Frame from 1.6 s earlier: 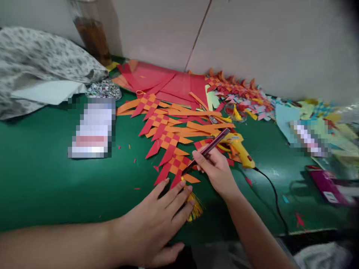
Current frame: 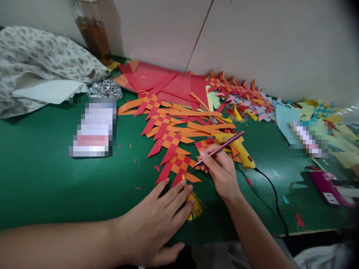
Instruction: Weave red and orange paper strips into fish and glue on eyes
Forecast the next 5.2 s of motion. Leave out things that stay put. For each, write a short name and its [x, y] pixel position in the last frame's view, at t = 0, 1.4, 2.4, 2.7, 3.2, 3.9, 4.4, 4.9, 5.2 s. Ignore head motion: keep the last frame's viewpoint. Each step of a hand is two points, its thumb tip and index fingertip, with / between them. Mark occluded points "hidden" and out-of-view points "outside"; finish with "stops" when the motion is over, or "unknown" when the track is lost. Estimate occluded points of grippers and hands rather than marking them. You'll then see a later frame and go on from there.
red and orange woven fish chain with tassel: [169, 138] [172, 141] [166, 136] [168, 134] [167, 139] [169, 138] [177, 127] [267, 58] hidden
purple utility knife: [219, 149] [251, 164] [220, 202] [241, 202] [336, 234] [156, 97] [193, 33] hidden hidden
left hand: [186, 247]/[195, 205] [155, 132]/[141, 150] [157, 149]/[164, 146] [151, 164]/[167, 151] [164, 163]/[161, 148] [163, 146]/[159, 146] [153, 144]/[157, 146] [157, 133]/[167, 138] [153, 120]/[206, 141]
right hand: [203, 152]/[203, 159] [240, 162]/[236, 163] [199, 190]/[208, 205] [207, 182]/[226, 202] [264, 191]/[293, 218] [157, 100]/[157, 93] [176, 56]/[192, 33] unknown

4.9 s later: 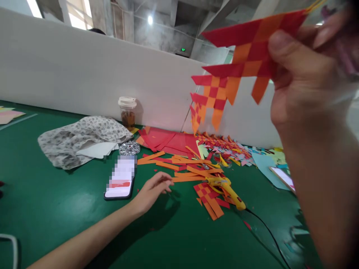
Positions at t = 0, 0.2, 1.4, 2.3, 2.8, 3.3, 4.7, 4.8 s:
red and orange woven fish chain with tassel: [206, 154] [229, 136] [181, 152] [177, 152] [177, 153] [176, 180] [186, 181] [185, 183]
purple utility knife: [241, 116] [329, 95] [242, 167] [228, 165] [223, 161] [235, 205] [214, 183] [219, 182]
left hand: [167, 178]/[173, 182] [167, 171]/[195, 183] [161, 147]/[160, 143] [154, 143]/[147, 136] [152, 146]/[144, 143] [141, 153]/[159, 160] [190, 182]/[179, 171] [188, 179]/[180, 170]

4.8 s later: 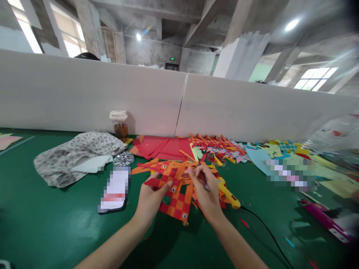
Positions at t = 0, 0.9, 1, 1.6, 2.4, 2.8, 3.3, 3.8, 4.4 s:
red and orange woven fish chain with tassel: [174, 187] [172, 186] [175, 185] [171, 181] [177, 175] [182, 191] [218, 178] [208, 153] [195, 162]
purple utility knife: [204, 182] [195, 190] [200, 190] [208, 193] [227, 184] [282, 183] [291, 159] [272, 126] [247, 136]
left hand: [174, 182]/[168, 175] [171, 188]/[166, 181] [165, 185]/[159, 178] [151, 164]/[143, 163] [139, 163]/[134, 159] [143, 190]/[132, 196] [153, 190]/[153, 189] [166, 175]/[166, 153] [168, 191]/[167, 187]
right hand: [193, 167]/[200, 177] [175, 192]/[189, 186] [176, 194]/[192, 189] [186, 201]/[197, 190] [205, 186]/[219, 183] [236, 183]/[258, 193] [262, 151]/[280, 156] [242, 118]/[263, 122] [223, 130]/[246, 131]

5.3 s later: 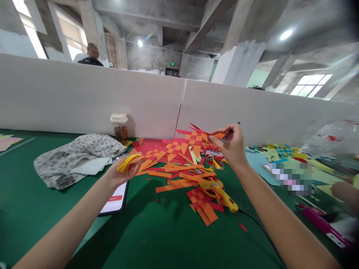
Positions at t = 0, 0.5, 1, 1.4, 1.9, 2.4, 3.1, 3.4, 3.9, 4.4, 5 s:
red and orange woven fish chain with tassel: [171, 149] [202, 163] [215, 141] [206, 141] [201, 144] stops
purple utility knife: [230, 134] [234, 128] [243, 102] [244, 127] [234, 164] [232, 197] [248, 182] [243, 173] [223, 185] [217, 180] [204, 187]
yellow hot glue gun: [221, 193] [221, 193] [221, 193] [221, 193] [221, 193] [217, 191] [238, 173] [232, 169] [239, 177] stops
partly woven red and orange paper piece: [202, 204] [202, 204] [202, 204] [202, 204] [202, 204] [202, 204] [202, 204] [202, 204] [203, 207] [194, 201] [180, 188]
left hand: [133, 159]/[140, 153] [163, 150]/[166, 146] [193, 159]/[194, 154] [188, 142]/[188, 138] [169, 173]/[173, 171] [165, 221]/[172, 223] [163, 196]/[165, 197] [177, 194]/[173, 196] [208, 199]/[193, 185] [196, 196]/[191, 187] [179, 183]/[180, 181]
right hand: [209, 136]/[226, 131] [218, 133]/[230, 129] [227, 110]/[238, 105] [230, 126]/[239, 125] [221, 165]/[232, 165] [218, 201]/[229, 202] [235, 178]/[246, 182] [229, 171]/[237, 174] [212, 173]/[210, 176] [206, 175]/[210, 176] [191, 182]/[195, 181]

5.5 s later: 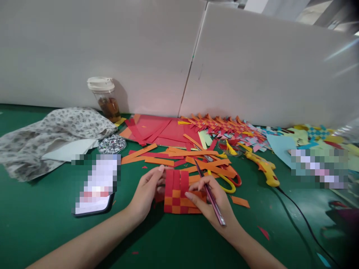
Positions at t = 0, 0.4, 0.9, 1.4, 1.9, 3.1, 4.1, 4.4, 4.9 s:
purple utility knife: [210, 194] [218, 188] [215, 189] [209, 189] [209, 186] [199, 195] stops
partly woven red and orange paper piece: [179, 193] [185, 184] [180, 184] stops
left hand: [169, 172]/[173, 177] [176, 178]/[174, 180] [183, 192]/[185, 184] [184, 196]/[182, 179] [183, 199]/[181, 177] [184, 196]/[180, 177] [185, 196]/[180, 177] [184, 196]/[180, 176] [183, 192]/[179, 173]
right hand: [189, 192]/[200, 190] [197, 183]/[208, 180] [194, 188]/[206, 181] [192, 190]/[204, 181] [192, 192]/[204, 183] [193, 199]/[191, 208] [194, 202]/[193, 213] [194, 204]/[190, 215] [195, 203]/[191, 215]

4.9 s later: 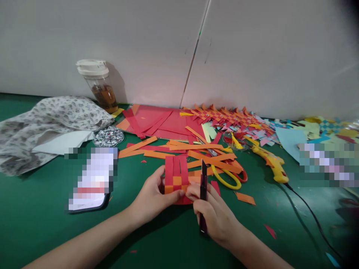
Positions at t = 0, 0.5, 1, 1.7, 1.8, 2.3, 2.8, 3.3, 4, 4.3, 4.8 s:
purple utility knife: [203, 196] [205, 199] [208, 199] [224, 187] [222, 183] [223, 192] [219, 198] [216, 194] [208, 195] [213, 195] [242, 185]
partly woven red and orange paper piece: [179, 180] [176, 176] [176, 176] [178, 176] [178, 176] [179, 182] [176, 184] [179, 189] stops
left hand: [186, 190]/[181, 169] [183, 183]/[177, 165] [182, 183]/[176, 164] [184, 186]/[179, 165] [185, 187]/[180, 167] [187, 190]/[184, 181] [185, 188]/[183, 184] [187, 193]/[188, 185] [187, 194]/[187, 186] [187, 195]/[187, 183] [186, 194]/[186, 180]
right hand: [199, 202]/[194, 215] [198, 204]/[196, 217] [196, 204]/[196, 216] [201, 185]/[214, 184] [201, 181]/[214, 180] [201, 183]/[215, 188] [196, 197]/[209, 206] [195, 191]/[207, 194] [192, 193]/[201, 197] [197, 188]/[204, 193] [223, 176]/[234, 181]

